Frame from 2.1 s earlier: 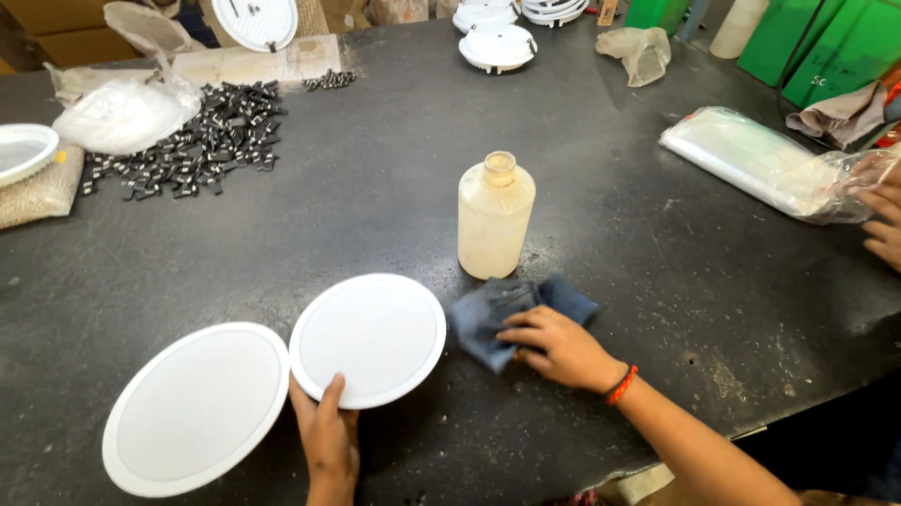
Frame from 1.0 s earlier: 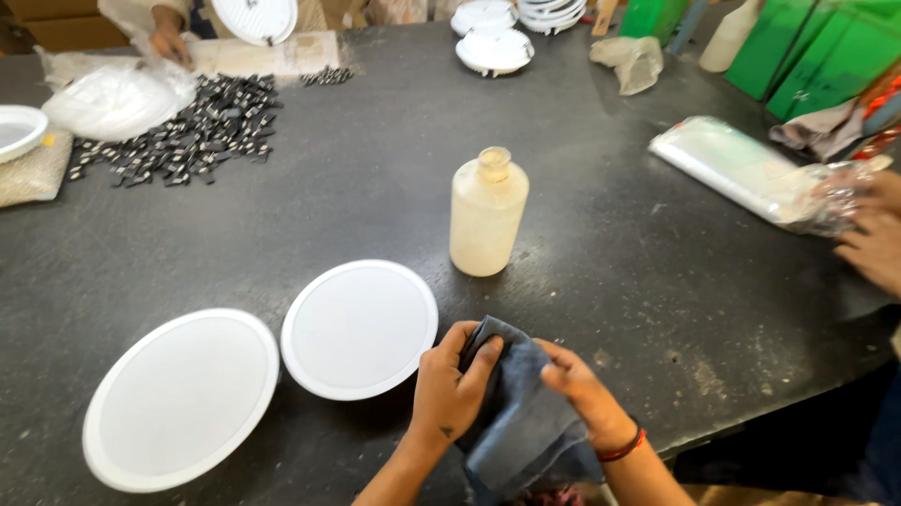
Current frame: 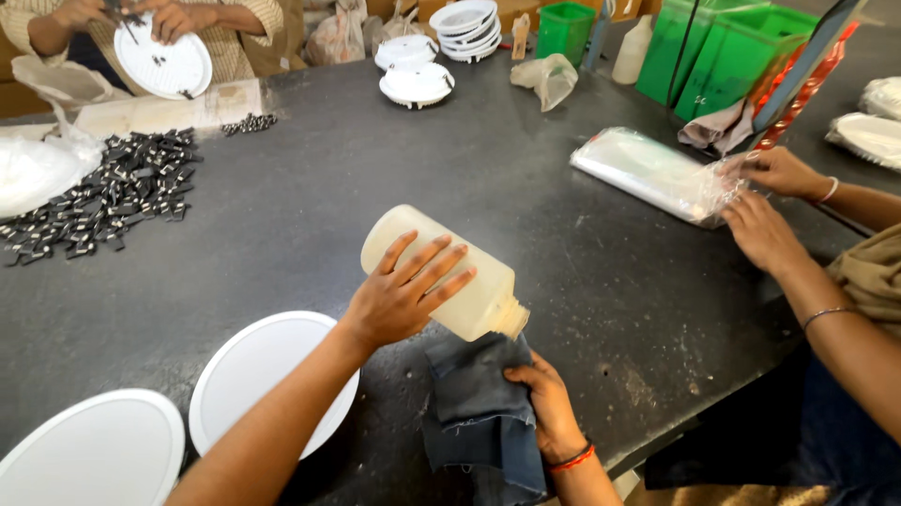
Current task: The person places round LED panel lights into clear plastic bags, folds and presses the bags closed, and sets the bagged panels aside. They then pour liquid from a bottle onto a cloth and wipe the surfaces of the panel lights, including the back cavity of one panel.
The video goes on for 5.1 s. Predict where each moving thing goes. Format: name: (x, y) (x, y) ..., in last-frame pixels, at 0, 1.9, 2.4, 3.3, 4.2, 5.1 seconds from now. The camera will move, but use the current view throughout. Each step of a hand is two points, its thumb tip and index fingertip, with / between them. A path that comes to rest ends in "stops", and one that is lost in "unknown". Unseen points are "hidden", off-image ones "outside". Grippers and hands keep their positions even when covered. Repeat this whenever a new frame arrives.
blue-grey cloth: (481, 415) (507, 330) (377, 416) (376, 393) (383, 384) (406, 413)
translucent plastic bottle: (441, 274) (430, 252) stops
round white LED panel light: (273, 387) (352, 387) (350, 414) (352, 410) (365, 404) (361, 403)
left hand: (429, 292)/(470, 268) (325, 335)/(313, 335) (280, 377)/(329, 371) (236, 408)/(322, 376) (228, 409)/(328, 380) (239, 402)/(325, 371)
right hand: (510, 374)/(496, 346) (517, 298)/(515, 294) (328, 481)/(309, 424) (300, 475)/(302, 391) (324, 426)/(299, 406) outside/(319, 466)

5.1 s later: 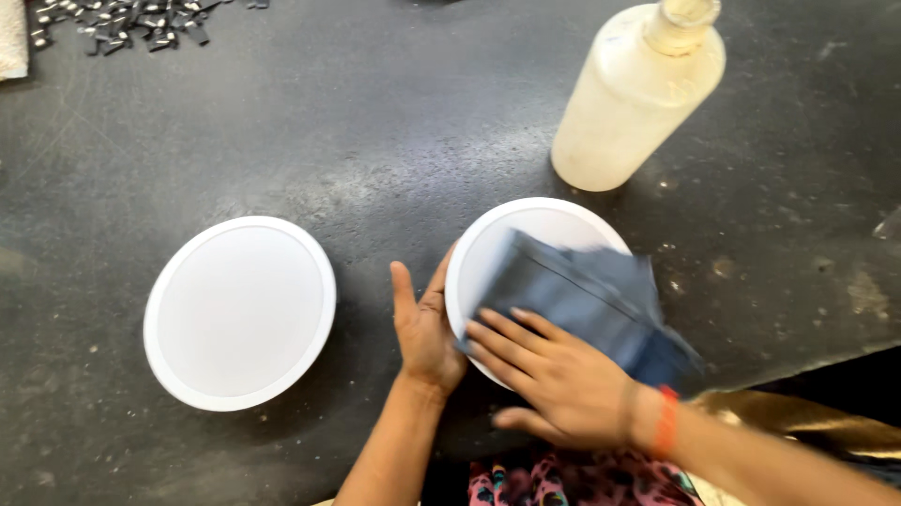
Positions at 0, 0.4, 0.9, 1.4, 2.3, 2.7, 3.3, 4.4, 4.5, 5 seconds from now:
blue-grey cloth: (580, 306) (675, 271) (801, 413) (706, 298) (590, 332) (540, 301) (522, 292) (637, 296) (646, 331) (579, 261)
round white LED panel light: (542, 295) (540, 302) (707, 289) outside stops
round white LED panel light: (239, 313) (239, 313) (239, 313) (256, 310) (532, 318) (518, 301) (522, 283) (521, 279) (522, 279) (524, 289)
left hand: (390, 268)/(471, 240) (460, 276)/(471, 246) (487, 314)/(473, 264) (210, 305)/(186, 309) (435, 273)/(460, 255) (400, 275)/(442, 255) (377, 279)/(451, 253) (401, 271)/(442, 244) (400, 272)/(445, 240) (441, 278)/(447, 246)
right hand: (497, 422)/(477, 343) (546, 300)/(569, 230) (818, 291)/(780, 290) (742, 268)/(717, 254) (530, 444)/(509, 390) (458, 405)/(445, 311) (447, 396)/(434, 300) (536, 289)/(561, 210) (535, 363)/(565, 267) (475, 268)/(483, 191)

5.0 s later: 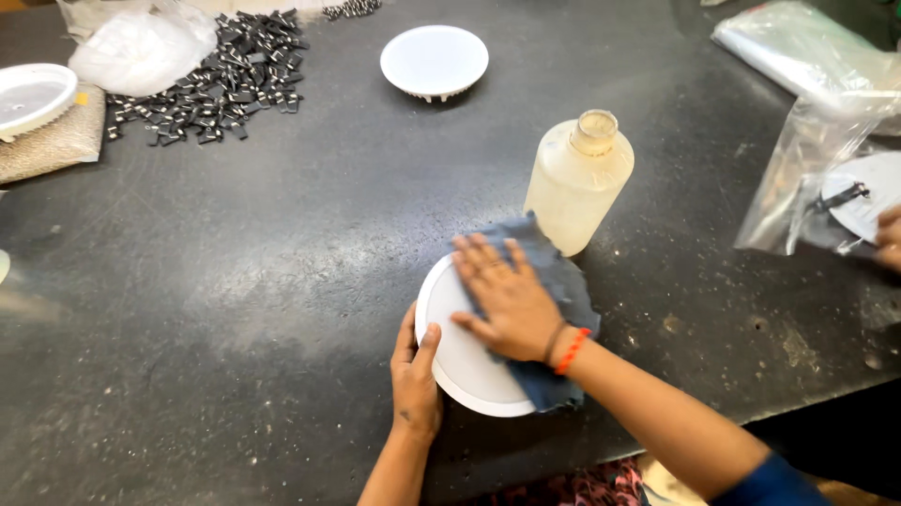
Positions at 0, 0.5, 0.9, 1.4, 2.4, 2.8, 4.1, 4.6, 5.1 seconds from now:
blue-grey cloth: (542, 309) (734, 431) (723, 347) (626, 251) (625, 262) (621, 258) (635, 274) (651, 279) (658, 272)
translucent plastic bottle: (577, 183) (577, 183) (577, 183) (577, 183) (577, 183) (577, 183) (577, 183) (577, 183) (575, 163)
round white LED panel light: (493, 332) (614, 376) (724, 237) (660, 142) (668, 138) stops
round white LED panel light: (434, 60) (434, 60) (434, 60) (434, 60) (439, 73) (435, 188) hidden (237, 313) (237, 313)
left hand: (423, 323)/(430, 298) (466, 362)/(508, 334) (456, 342)/(480, 328) (441, 215)/(440, 215) (444, 100)/(438, 99) (411, 224)/(413, 226) unknown
right hand: (453, 315)/(460, 250) (704, 356)/(682, 345) (748, 288)/(715, 286) (634, 200)/(627, 192) (621, 206)/(626, 190) (619, 204)/(628, 185) (635, 217)/(626, 211) (660, 237)/(668, 239) (694, 225)/(693, 236)

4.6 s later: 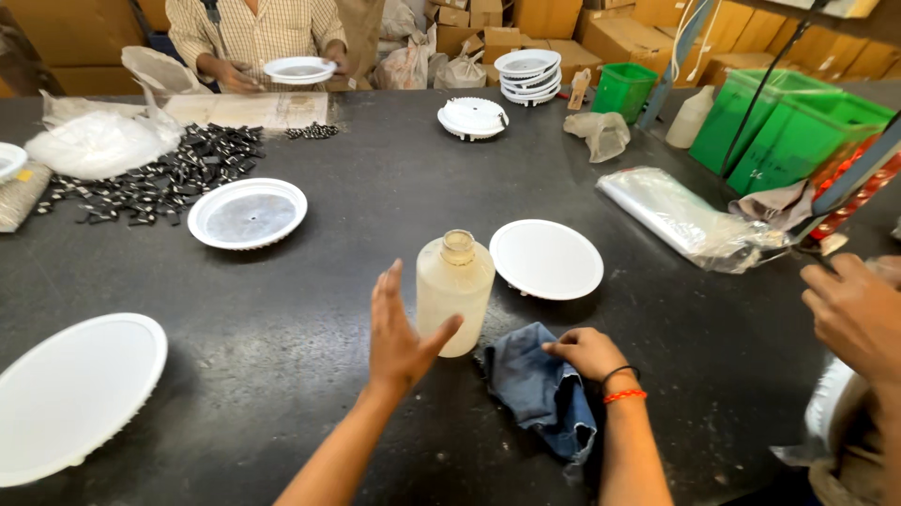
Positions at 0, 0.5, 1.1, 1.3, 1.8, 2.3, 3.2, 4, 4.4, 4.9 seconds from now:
blue-grey cloth: (538, 387) (521, 374) (496, 384) (502, 395) (501, 407) (506, 407) (502, 400) (505, 396) (513, 413) outside
translucent plastic bottle: (453, 294) (441, 267) (392, 301) (387, 291) (390, 277) (396, 275) (449, 274) stops
round panel housing with grey cavity: (248, 214) (248, 214) (248, 214) (248, 214) (248, 214) (248, 214) (248, 214) (267, 238) (324, 386) (304, 404)
left hand: (457, 322)/(391, 266) (463, 308)/(405, 233) (422, 342)/(427, 271) (405, 330)/(437, 275) (401, 302)/(456, 285) (402, 317)/(453, 277) (324, 261)/(294, 249) (311, 289)/(307, 281) (372, 478)/(379, 449) outside/(366, 483)
right hand: (543, 345)/(554, 348) (549, 331)/(550, 341) (504, 346)/(499, 323) (488, 358)/(475, 329) (475, 361)/(457, 346) (481, 360)/(462, 343) (460, 382)/(473, 386) (465, 377)/(471, 380) (478, 371)/(475, 368) (479, 453)/(482, 426)

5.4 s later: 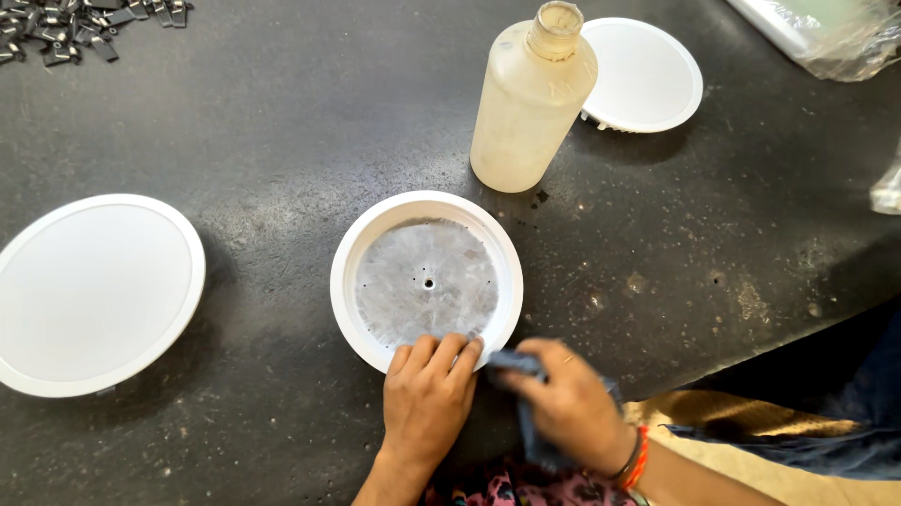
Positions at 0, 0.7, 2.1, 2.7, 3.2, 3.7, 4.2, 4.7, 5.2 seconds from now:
blue-grey cloth: (549, 408) (547, 376) (534, 388) (557, 352) (571, 393) (543, 361) (539, 360) (535, 370) (573, 363)
round panel housing with grey cavity: (427, 284) (427, 270) (432, 286) (435, 317) (450, 316) (430, 294) (429, 293) (431, 290) (426, 316)
left hand: (474, 365)/(477, 341) (472, 368)/(476, 343) (472, 369)/(476, 345) (471, 366)/(475, 339) (515, 385)/(508, 336) (502, 364)/(498, 321) (499, 368)/(496, 320) stops
right hand: (525, 380)/(508, 359) (532, 356)/(511, 330) (534, 362)/(508, 335) (545, 307)/(527, 282) (570, 357)/(547, 319) (534, 316)/(514, 288) (531, 319)/(510, 287) (526, 320)/(511, 290) (566, 299)/(556, 283)

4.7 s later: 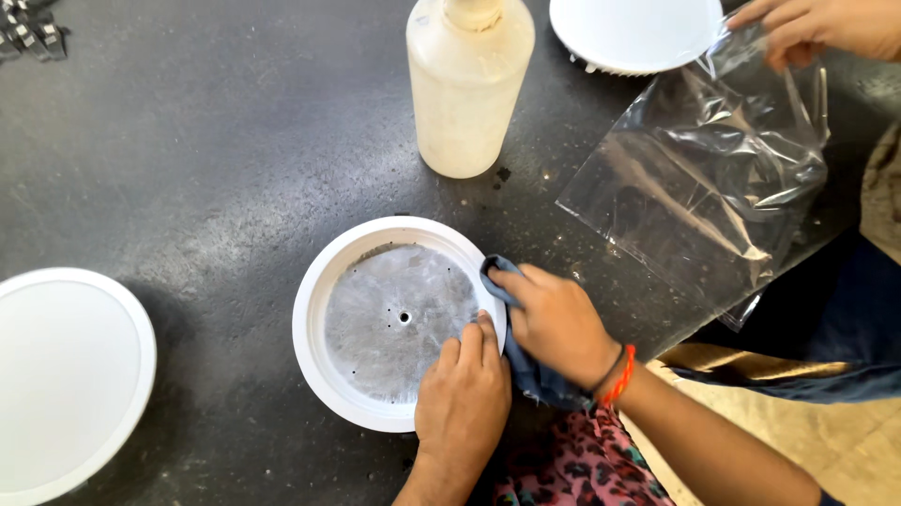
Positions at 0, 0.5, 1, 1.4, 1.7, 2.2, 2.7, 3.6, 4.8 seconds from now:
blue-grey cloth: (532, 351) (569, 335) (549, 371) (535, 353) (538, 382) (534, 365) (535, 353) (525, 315) (530, 272)
round panel housing with grey cavity: (400, 322) (399, 320) (402, 320) (393, 325) (393, 326) (393, 327) (391, 329) (396, 325) (426, 294)
left hand: (496, 357)/(479, 313) (502, 355)/(478, 310) (502, 380)/(472, 301) (491, 373)/(474, 305) (495, 375)/(476, 306) (490, 380)/(475, 309) (489, 382)/(474, 307) (489, 380)/(476, 316) (505, 349)/(490, 291)
right hand: (514, 303)/(493, 275) (551, 273)/(538, 257) (508, 301)/(507, 283) (495, 279)/(504, 279) (498, 293)/(506, 297) (493, 289)/(504, 293) (487, 281)/(496, 281) (465, 245)/(474, 240) (488, 225)/(494, 214)

